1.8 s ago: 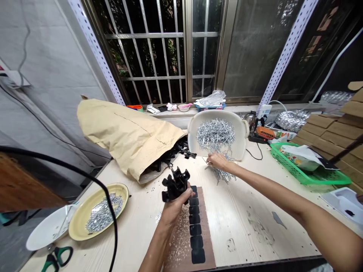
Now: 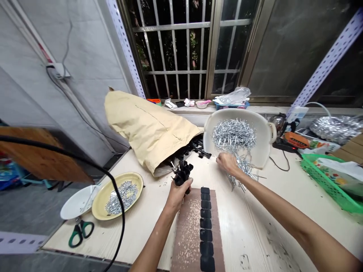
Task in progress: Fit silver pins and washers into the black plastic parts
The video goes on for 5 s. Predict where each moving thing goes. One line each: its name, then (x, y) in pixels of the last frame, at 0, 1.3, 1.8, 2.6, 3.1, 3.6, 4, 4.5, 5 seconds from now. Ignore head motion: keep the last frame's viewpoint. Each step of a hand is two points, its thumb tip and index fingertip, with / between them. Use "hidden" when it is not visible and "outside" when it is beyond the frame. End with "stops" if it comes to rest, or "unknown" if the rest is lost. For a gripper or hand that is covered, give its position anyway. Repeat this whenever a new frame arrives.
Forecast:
bunch of black plastic parts: (182, 173) (186, 168) (192, 169) (196, 175) (183, 164) (190, 162) (194, 165) (175, 173) (153, 184)
silver pin: hidden (219, 162) (205, 155) (192, 169) hidden hidden hidden hidden hidden
left hand: (193, 178)/(191, 183) (197, 175)/(193, 180) (200, 179)/(197, 177) (205, 183)/(200, 180) (195, 171)/(194, 169) (196, 170)/(194, 162) (198, 171)/(195, 163) unknown
right hand: (220, 159)/(219, 160) (219, 160)/(221, 161) (210, 154)/(210, 156) (195, 172)/(199, 172) (197, 159)/(195, 145) (194, 160)/(189, 154) (196, 159)/(193, 157) unknown

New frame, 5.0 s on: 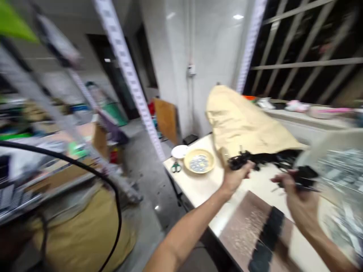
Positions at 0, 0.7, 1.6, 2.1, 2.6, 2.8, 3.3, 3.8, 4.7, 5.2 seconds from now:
bunch of black plastic parts: (240, 161) (255, 158) (261, 154) (281, 175) (289, 183) (291, 186) (284, 181) stops
small bunch of black plastic parts: (303, 178) (332, 192) (320, 195) (293, 192) (294, 196) (305, 204) (293, 200) hidden hidden hidden
yellow plate of washers: (199, 161) (199, 161) (199, 161) (199, 161) (199, 161) (199, 161) (199, 161) (199, 161) (204, 158) (210, 161)
black plastic part with pin: hidden hidden hidden hidden hidden hidden hidden (281, 211) (300, 202) (303, 203)
left hand: (256, 160)/(253, 162) (268, 159)/(261, 164) (274, 159)/(266, 164) (283, 181)/(283, 173) (282, 180)/(288, 172) (294, 184)/(291, 163) (281, 198)/(278, 204) (224, 166)/(225, 163) (197, 163)/(198, 169) (207, 169)/(201, 159)
right hand: (287, 176)/(289, 173) (314, 189)/(316, 183) (311, 184)/(318, 188) (299, 189)/(302, 188) (298, 193)/(299, 188) (305, 198)/(306, 197) (296, 210)/(292, 211) (275, 218)/(264, 204) (286, 198)/(284, 196) (207, 166)/(203, 162)

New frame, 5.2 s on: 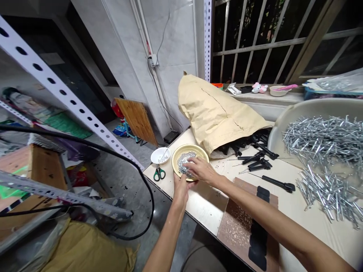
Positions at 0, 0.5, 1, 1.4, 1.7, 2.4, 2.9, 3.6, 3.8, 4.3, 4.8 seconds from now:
yellow plate of washers: (190, 162) (194, 166) (193, 165) (187, 160) (187, 155) stops
black plastic part with pin: (278, 183) (278, 183) (278, 183) (278, 183) (278, 183) (280, 178) (289, 181) (300, 196) (302, 200) (301, 201) (301, 204)
left hand: (188, 173)/(181, 163) (193, 178)/(181, 167) (191, 179)/(179, 166) (187, 171)/(177, 160) (186, 164)/(180, 155) (227, 168)/(228, 164) (232, 163)/(233, 165) (254, 174)/(251, 174) (253, 175)/(252, 173) (255, 176)/(253, 175) (258, 180)/(256, 178)
right hand: (188, 171)/(183, 167) (189, 177)/(193, 178) (196, 180)/(201, 182) (202, 181)/(206, 183) (230, 178)/(230, 179) (263, 172)/(261, 174) (278, 176)/(269, 170) (266, 182)/(259, 179) (267, 184)/(262, 182) (267, 184)/(263, 183) (267, 185)/(263, 186)

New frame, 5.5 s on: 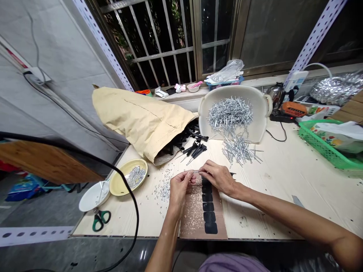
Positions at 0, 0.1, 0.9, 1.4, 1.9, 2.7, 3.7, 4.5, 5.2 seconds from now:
black plastic part with pin: (216, 173) (220, 173) (226, 180) (224, 173) (231, 179) (250, 184) stops
black plastic part with pin: hidden hidden hidden hidden hidden (193, 155) (202, 170) (210, 171) (213, 170)
left hand: (193, 173)/(194, 171) (195, 175)/(196, 171) (191, 180)/(192, 177) (191, 180)/(192, 178) (190, 181)/(193, 180) (169, 180)/(171, 175) (176, 166)/(179, 168) (185, 169)/(184, 168) (189, 170)/(188, 169)
right hand: (202, 173)/(200, 173) (207, 173)/(206, 173) (214, 185)/(215, 191) (213, 176)/(214, 182) (218, 183)/(218, 185) (184, 158)/(186, 160) (191, 169)/(186, 167) (194, 171)/(191, 170) (195, 172)/(198, 172)

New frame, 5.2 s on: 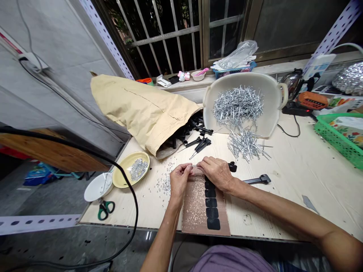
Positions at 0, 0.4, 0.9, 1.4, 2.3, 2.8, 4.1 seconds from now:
black plastic part with pin: (217, 166) (217, 168) (217, 170) (218, 172) (230, 186) (233, 190) (247, 166)
left hand: (192, 166)/(191, 164) (192, 166)/(192, 164) (194, 167)/(194, 166) (197, 168)/(198, 167) (194, 173)/(187, 165) (194, 173)/(186, 165) (178, 172)/(181, 173)
right hand: (198, 167)/(201, 168) (199, 167)/(202, 168) (201, 168)/(203, 170) (203, 168)/(204, 172) (218, 185)/(217, 189) (219, 190)/(222, 194) (193, 154)/(192, 154)

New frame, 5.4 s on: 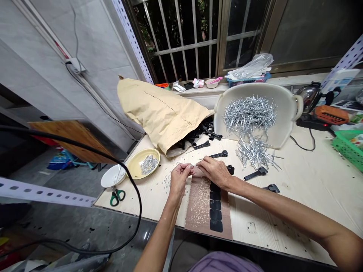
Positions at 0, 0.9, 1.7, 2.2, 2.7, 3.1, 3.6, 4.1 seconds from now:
black plastic part with pin: (216, 168) (221, 169) (223, 172) (222, 175) stops
left hand: (192, 166)/(191, 165) (197, 167)/(197, 165) (199, 169)/(198, 171) (200, 170)/(199, 172) (199, 170)/(199, 172) (199, 171)/(198, 173) (199, 171)/(199, 174) (198, 170)/(199, 171)
right hand: (199, 167)/(198, 166) (204, 167)/(204, 168) (206, 170)/(208, 172) (206, 171)/(207, 172) (206, 172)/(208, 175) stops

